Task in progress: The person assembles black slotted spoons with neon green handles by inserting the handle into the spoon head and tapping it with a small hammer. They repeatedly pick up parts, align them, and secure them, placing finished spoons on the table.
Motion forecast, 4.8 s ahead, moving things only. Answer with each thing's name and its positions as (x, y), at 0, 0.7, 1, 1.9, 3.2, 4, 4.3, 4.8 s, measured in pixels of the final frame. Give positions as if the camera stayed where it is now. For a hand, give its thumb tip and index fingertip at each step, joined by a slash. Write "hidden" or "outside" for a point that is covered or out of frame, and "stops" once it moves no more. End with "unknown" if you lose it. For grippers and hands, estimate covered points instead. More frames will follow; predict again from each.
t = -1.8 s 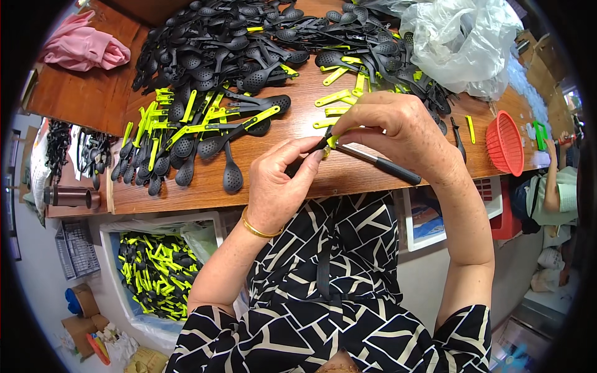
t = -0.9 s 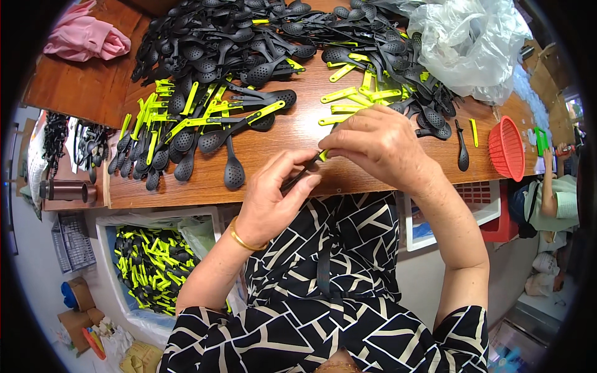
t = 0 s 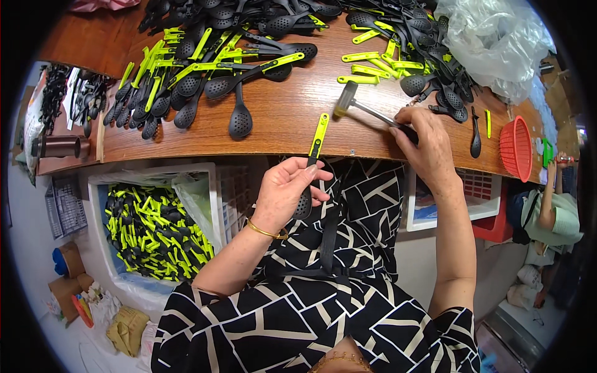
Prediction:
small hammer with black grip: (375, 114) (378, 142) (408, 126) stops
black slotted spoon with green handle: (312, 160) (310, 161) (302, 164) (327, 87) (328, 99) (331, 100) stops
large clear plastic bag: (493, 42) (493, 42) (493, 42) (493, 42) (496, 11) outside stops
left hand: (313, 166)/(321, 165) (309, 166)/(313, 159) (300, 173)/(302, 158) (326, 96)/(325, 83) (325, 110)/(326, 92) (327, 111)/(329, 94) (330, 112)/(333, 95) (335, 111)/(336, 92)
right hand: (394, 132)/(401, 119) (394, 150)/(384, 134) (417, 115)/(416, 106) (399, 49)/(394, 43) (446, 34)/(446, 30) (431, 23)/(428, 21) (428, 33)/(420, 27) outside

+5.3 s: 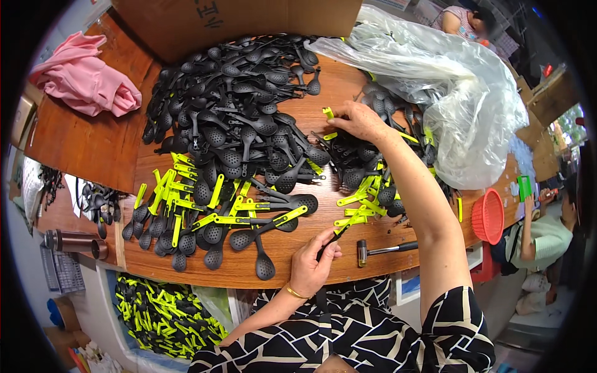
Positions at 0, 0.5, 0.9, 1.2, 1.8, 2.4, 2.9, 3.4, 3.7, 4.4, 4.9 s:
black slotted spoon with green handle: (331, 241) (330, 239) (314, 254) (312, 255) (319, 244) (321, 235) (323, 239) (303, 208) (304, 204) (336, 222) (335, 238)
neon green handle cover: hidden hidden hidden hidden hidden hidden hidden (310, 135) (339, 141) (357, 202) (343, 233)
bunch of black spoon heads and green pieces: hidden hidden (375, 71) (376, 76) (344, 83) (326, 89) (342, 101) stops
left hand: (332, 246)/(334, 228) (329, 248)/(330, 232) (316, 257)/(314, 241) (315, 259)/(312, 245) (319, 251)/(318, 235) (323, 244)/(320, 226) (326, 245)/(325, 227) (304, 217)/(303, 201) (304, 210)/(303, 192) (335, 227)/(329, 208) (338, 242)/(336, 230)
right hand: (330, 123)/(333, 121) (369, 83)/(367, 80) (386, 39)/(388, 34) (369, 50)/(372, 43) (350, 74)/(346, 73) (324, 84)/(319, 77) (382, 108)/(386, 103) (311, 137)/(319, 135) (346, 143)/(339, 130) (352, 210)/(353, 199) (353, 235)/(352, 227)

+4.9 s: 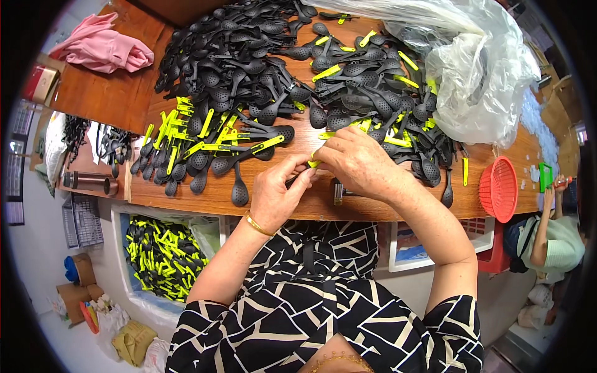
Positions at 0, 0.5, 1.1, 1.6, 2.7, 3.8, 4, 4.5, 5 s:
black slotted spoon with green handle: (306, 167) (290, 185) (309, 187) (304, 186) stops
black slotted spoon with green handle: (248, 153) (248, 153) (248, 153) (257, 151) (272, 134) (268, 124) (273, 114) (289, 106) (293, 116)
neon green handle cover: (315, 163) (303, 180) (324, 179) (320, 171) stops
neon green handle cover: hidden hidden hidden hidden hidden (324, 46) (333, 50) (336, 49) (307, 110)
left hand: (310, 173)/(309, 161) (294, 190)/(287, 187) (312, 192)/(307, 183) (258, 159)/(255, 146) (277, 138)/(279, 128) (274, 132)/(277, 122) (280, 122)/(284, 113) (295, 112)/(297, 103) (303, 126)/(304, 112)
right hand: (325, 166)/(323, 157) (316, 181)/(317, 174) (312, 153)/(307, 141) (278, 148)/(272, 138) (364, 55)/(368, 52) (331, 46)/(329, 41) (340, 53)/(340, 48) (332, 48)/(330, 35) (314, 110)/(313, 102)

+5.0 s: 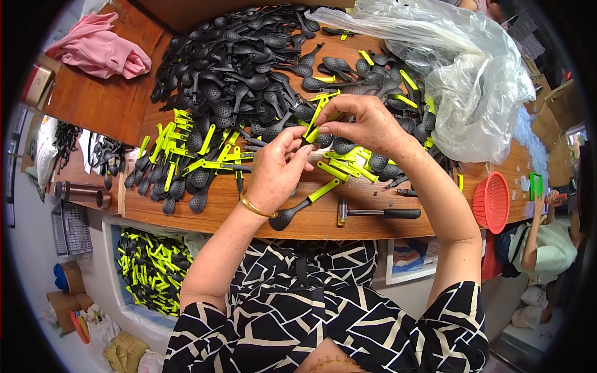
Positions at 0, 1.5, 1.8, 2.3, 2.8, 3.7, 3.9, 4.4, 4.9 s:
black slotted spoon with green handle: (304, 140) (303, 179) (297, 180) (296, 187) (296, 200) stops
black slotted spoon with green handle: hidden (236, 167) (236, 167) (236, 167) (236, 167) (233, 173) (230, 166) (251, 184) (270, 191)
neon green handle cover: (315, 132) (314, 173) (309, 173) (309, 177) (308, 180) hidden hidden hidden hidden
neon green handle cover: hidden (410, 78) (410, 76) (416, 86) (336, 163) (281, 194) (286, 185) (272, 189) (271, 197)
left hand: (309, 148)/(310, 133) (300, 188)/(296, 184) (297, 188)/(293, 180) (294, 191)/(290, 184) (297, 190)/(298, 179) (258, 168)/(249, 169) (247, 169)/(239, 166) (259, 195)/(244, 161) (267, 194)/(274, 177)
right hand: (323, 133)/(322, 124) (330, 161)/(326, 160) (406, 81)/(411, 77) (411, 86)/(412, 79) (333, 156)/(343, 146) (294, 189)/(290, 181) (298, 179)/(298, 170) (293, 171)/(290, 161) (296, 176)/(292, 167)

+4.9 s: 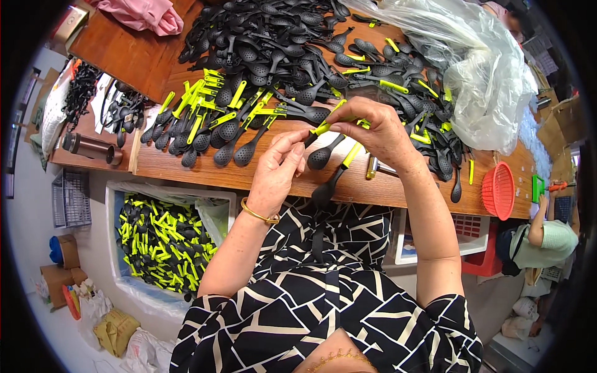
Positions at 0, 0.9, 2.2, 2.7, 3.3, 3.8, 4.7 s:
small hammer with black grip: (392, 172) (392, 172) (392, 172) (392, 172) (392, 172) (392, 172) (349, 179)
black slotted spoon with green handle: (340, 171) (340, 171) (340, 171) (340, 171) (324, 161) (300, 192) (280, 195)
black slotted spoon with green handle: (311, 138) (312, 143) (306, 173) (194, 256) hidden hidden hidden
neon green handle cover: (352, 155) (352, 155) (352, 155) (352, 155) (339, 162) (308, 191) (280, 175)
neon green handle cover: (326, 128) (324, 138) (310, 178) (195, 247) hidden hidden hidden
left hand: (302, 145)/(309, 131) (303, 152)/(310, 138) (303, 179)/(303, 167) (198, 254)/(195, 256) (203, 220)/(201, 211) (300, 201)/(298, 187) (284, 195)/(288, 197)
right hand: (335, 128)/(332, 119) (332, 138)/(333, 128) (319, 177)/(320, 170) (373, 172)/(368, 162) (350, 167)/(343, 159) (317, 198)/(312, 184) (366, 186)/(365, 171)

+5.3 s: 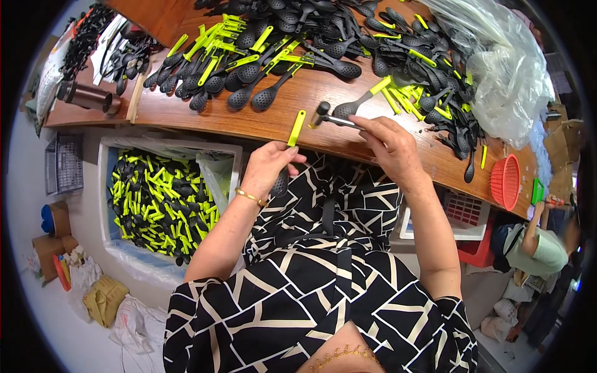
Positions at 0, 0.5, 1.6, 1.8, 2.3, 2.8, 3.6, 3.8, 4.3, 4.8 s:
small hammer with black grip: (354, 124) (430, 139) stops
black slotted spoon with green handle: (290, 149) (200, 240) hidden hidden hidden hidden hidden hidden hidden hidden
black slotted spoon with green handle: (366, 97) (366, 97) (222, 182) (193, 244) hidden hidden hidden hidden hidden hidden
black slotted spoon with green handle: (315, 62) (315, 62) (315, 62) (316, 63) (316, 82) (314, 106) (326, 117) (327, 118) (334, 119) (349, 113)
neon green handle cover: (297, 128) (204, 229) hidden hidden hidden hidden hidden hidden hidden hidden
neon green handle cover: (381, 85) (381, 85) (234, 164) (188, 231) hidden hidden hidden hidden hidden hidden
neon green handle cover: hidden hidden hidden hidden hidden (398, 97) (381, 97) (357, 118) stops
neon green handle cover: hidden hidden hidden hidden hidden hidden hidden hidden (393, 76) (371, 74)
left hand: (295, 149)/(296, 148) (205, 240)/(202, 236) (228, 183)/(222, 177) (204, 240)/(200, 241) (261, 131)/(266, 121) (308, 97)/(316, 92) (329, 117)/(330, 111) (327, 118)/(328, 113) (334, 119)/(336, 112) (348, 113)/(350, 106)
right hand: (364, 137)/(356, 119) (414, 120)/(412, 111) (335, 105)/(338, 92) (334, 81)/(335, 68) (328, 87)/(335, 88) (383, 94)/(385, 90) (381, 106)/(386, 101) (402, 91)/(402, 87) (396, 79)/(393, 73) (394, 94)/(385, 77)

